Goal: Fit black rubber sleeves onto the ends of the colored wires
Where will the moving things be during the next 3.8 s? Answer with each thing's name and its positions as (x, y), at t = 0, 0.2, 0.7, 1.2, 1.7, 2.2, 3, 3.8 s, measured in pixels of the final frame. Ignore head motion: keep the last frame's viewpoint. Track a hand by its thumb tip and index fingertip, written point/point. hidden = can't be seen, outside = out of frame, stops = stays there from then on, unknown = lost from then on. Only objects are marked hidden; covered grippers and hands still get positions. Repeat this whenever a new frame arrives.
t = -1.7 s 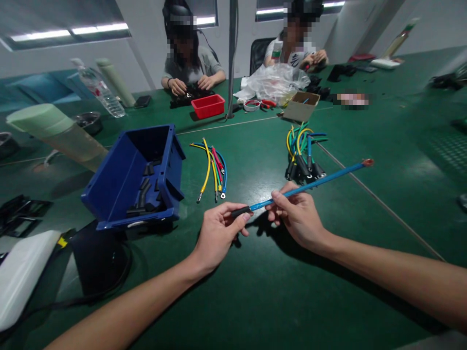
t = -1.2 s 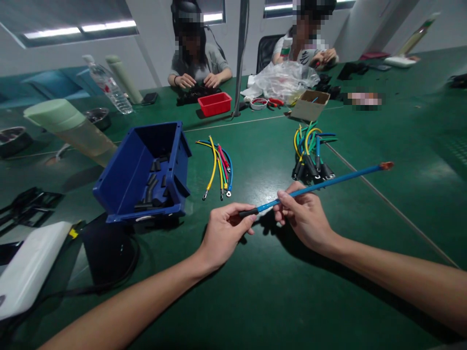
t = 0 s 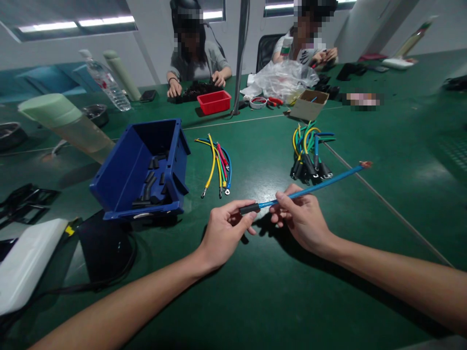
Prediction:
blue wire with ring terminals: (308, 190) (306, 190) (300, 187) (305, 187) (304, 188) (299, 189) (297, 189) (287, 182)
left hand: (259, 215)/(257, 204) (258, 213)/(256, 204) (255, 211)/(255, 203) (257, 212)/(255, 202) (258, 213)/(257, 203) (258, 214)/(257, 204) (254, 212)/(250, 204) (258, 216)/(256, 213)
right hand: (276, 195)/(283, 204) (275, 195)/(281, 205) (277, 190)/(282, 195) (275, 192)/(281, 195) (274, 194)/(280, 196) (274, 194)/(280, 197) (276, 190)/(281, 197) (265, 190)/(271, 192)

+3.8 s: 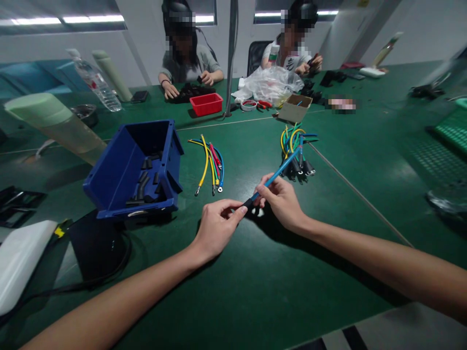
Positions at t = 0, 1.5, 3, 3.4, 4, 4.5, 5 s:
blue wire with ring terminals: (274, 177) (257, 173) (266, 171) (263, 175) (262, 174) (261, 172) (298, 167)
black rubber sleeve: (248, 203) (246, 209) (244, 206) (245, 207) (246, 210) (250, 208) (292, 205)
left hand: (249, 209)/(247, 208) (250, 206)/(244, 214) (244, 205)/(240, 215) (243, 205)/(239, 218) (226, 184)/(223, 188) (221, 189)/(221, 180) (219, 192)/(226, 187)
right hand: (254, 185)/(260, 187) (248, 186)/(246, 173) (249, 189)/(258, 181) (248, 189)/(255, 182) (250, 185)/(254, 178) (251, 181)/(248, 172) (290, 177)/(283, 173)

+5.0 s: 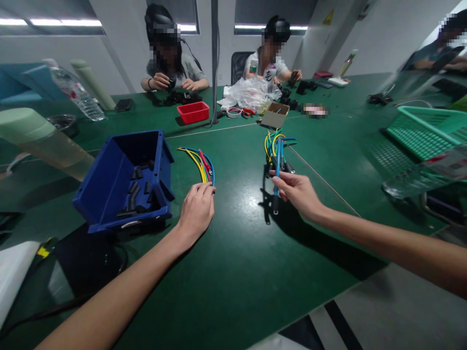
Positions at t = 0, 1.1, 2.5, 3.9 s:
blue wire with ring terminals: (278, 170) (281, 152) (277, 147) (277, 147)
black rubber sleeve: (276, 203) (283, 168) hidden hidden
yellow-green wire: (201, 169) (194, 175) (203, 178) (232, 167)
left hand: (211, 196)/(217, 192) (205, 201)/(217, 191) (210, 204)/(226, 195) (205, 195)/(212, 187)
right hand: (272, 179)/(267, 176) (278, 157)/(282, 157) (252, 158)/(256, 163) (263, 147)/(257, 153)

